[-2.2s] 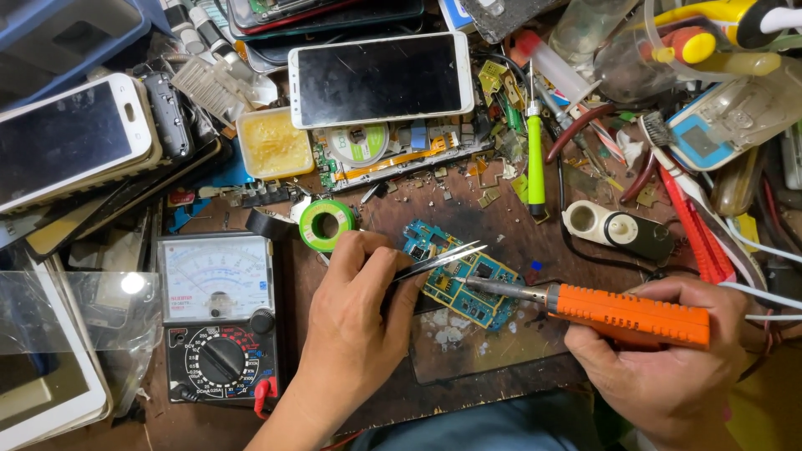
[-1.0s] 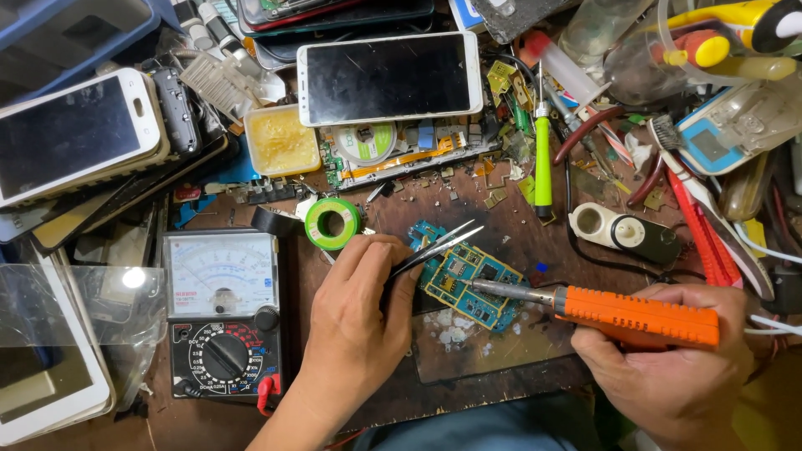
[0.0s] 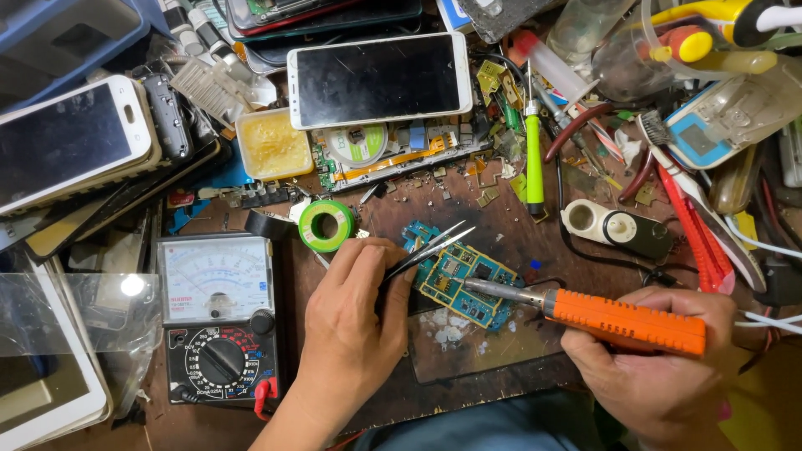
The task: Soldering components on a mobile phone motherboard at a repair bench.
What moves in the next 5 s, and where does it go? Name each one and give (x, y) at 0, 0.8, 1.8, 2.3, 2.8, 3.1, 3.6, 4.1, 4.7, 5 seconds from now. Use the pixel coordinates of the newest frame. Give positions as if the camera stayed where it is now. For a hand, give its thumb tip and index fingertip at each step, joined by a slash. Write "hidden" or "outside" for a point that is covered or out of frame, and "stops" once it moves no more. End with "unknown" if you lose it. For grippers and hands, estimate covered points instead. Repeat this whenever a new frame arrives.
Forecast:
metal tweezers: (426, 251) (426, 253) (425, 253) (427, 255) (432, 257) (435, 257) (439, 259) (441, 259) (436, 255) (431, 252)

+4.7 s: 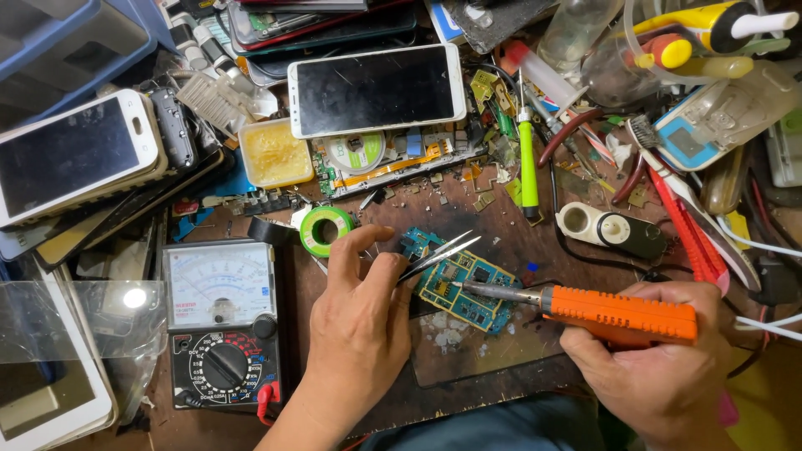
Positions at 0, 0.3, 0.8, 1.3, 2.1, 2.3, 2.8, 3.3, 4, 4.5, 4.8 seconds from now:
orange soldering iron: (594, 308) (595, 308) (599, 315) (596, 315) (592, 310) (593, 310) (592, 312) (613, 303) (631, 296) stops
metal tweezers: (434, 257) (429, 254) (429, 254) (428, 251) (421, 250) (423, 251) (420, 251) (408, 257) (389, 279) (396, 264) (400, 255)
left hand: (403, 280)/(399, 275) (405, 273)/(395, 273) (404, 271)/(397, 271) (404, 272)/(396, 271) (399, 270)/(395, 272) (401, 271)/(395, 272) (401, 271)/(395, 273) (401, 274)/(387, 273) (388, 295)/(385, 254) (375, 295)/(399, 230) (371, 290)/(415, 223)
right hand: (586, 316)/(646, 298) (591, 317)/(650, 293) (583, 320)/(653, 305) (582, 321)/(649, 306) (584, 320)/(647, 302) (584, 319)/(649, 302) (584, 321)/(647, 301) (592, 311)/(669, 294) (603, 312)/(685, 290) stops

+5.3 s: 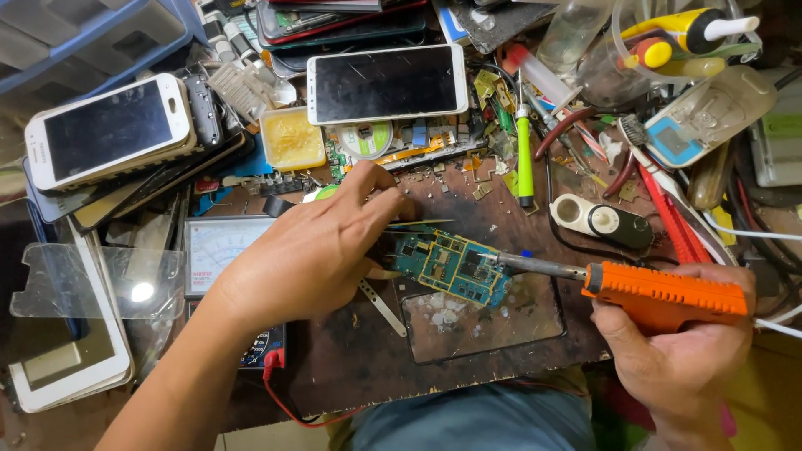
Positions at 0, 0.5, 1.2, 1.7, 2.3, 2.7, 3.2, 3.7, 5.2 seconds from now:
orange soldering iron: (633, 283) (631, 305) (603, 291) (601, 293) (604, 294) (601, 292) (637, 288) (650, 290) (705, 315)
blue phone motherboard: (451, 266) (451, 254) (454, 245) (453, 244) (454, 244) (453, 243) (454, 241) (454, 236) (478, 248)
left hand: (363, 259)/(389, 223) (385, 265)/(386, 235) (389, 264)/(398, 229) (385, 266)/(397, 226) (383, 265)/(399, 225) (385, 264)/(398, 223) (384, 259)/(402, 210) (387, 239)/(410, 210) (420, 235)/(405, 221)
right hand: (604, 303)/(681, 279) (598, 327)/(684, 293) (579, 289)/(669, 289) (576, 297)/(666, 292) (578, 290)/(664, 289) (576, 287)/(661, 290) (597, 303)/(687, 280) (613, 300)/(703, 282) (665, 313)/(747, 305)

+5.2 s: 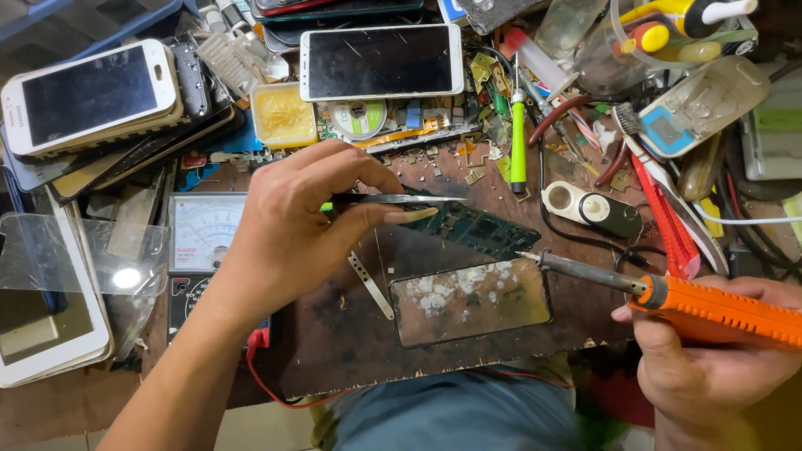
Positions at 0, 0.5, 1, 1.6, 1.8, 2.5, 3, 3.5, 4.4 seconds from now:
orange soldering iron: (689, 302) (673, 304) (605, 313) (608, 324) (601, 328) (594, 334) (579, 318) (560, 312) (555, 316)
metal tweezers: (399, 199) (418, 223) (397, 279) (398, 290) (409, 294) (422, 287) (410, 261) (415, 263) (416, 264)
blue phone motherboard: (466, 225) (459, 270) (444, 244) stops
left hand: (408, 211)/(394, 196) (400, 226)/(394, 215) (392, 291)/(363, 275) (376, 317)/(386, 293) (391, 321)/(397, 303) (401, 311)/(408, 299) (388, 282)/(393, 289) (393, 285)/(392, 296) (394, 281)/(388, 295)
right hand: (650, 300)/(730, 293) (625, 309)/(713, 295) (571, 306)/(615, 311) (596, 336)/(575, 331) (591, 340)/(569, 340) (580, 344)/(568, 338) (564, 331)/(553, 326) (545, 325)/(536, 324) (538, 327)/(529, 327)

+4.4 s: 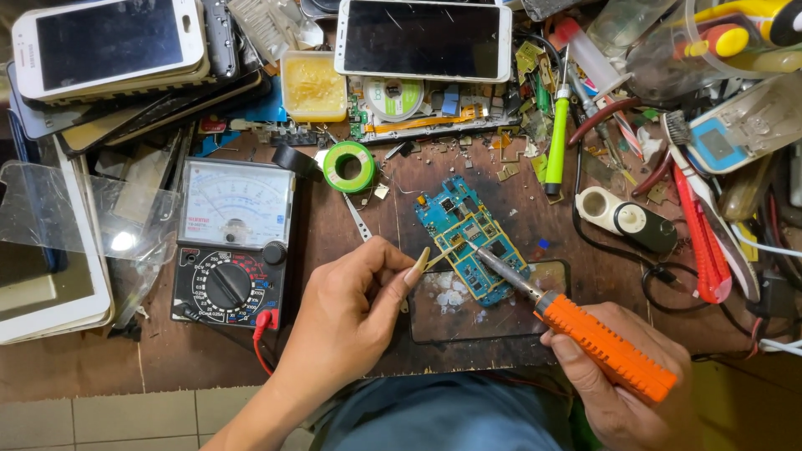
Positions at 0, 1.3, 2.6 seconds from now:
right hand: (563, 337)/(550, 336) (556, 337)/(525, 344) (556, 339)/(528, 342)

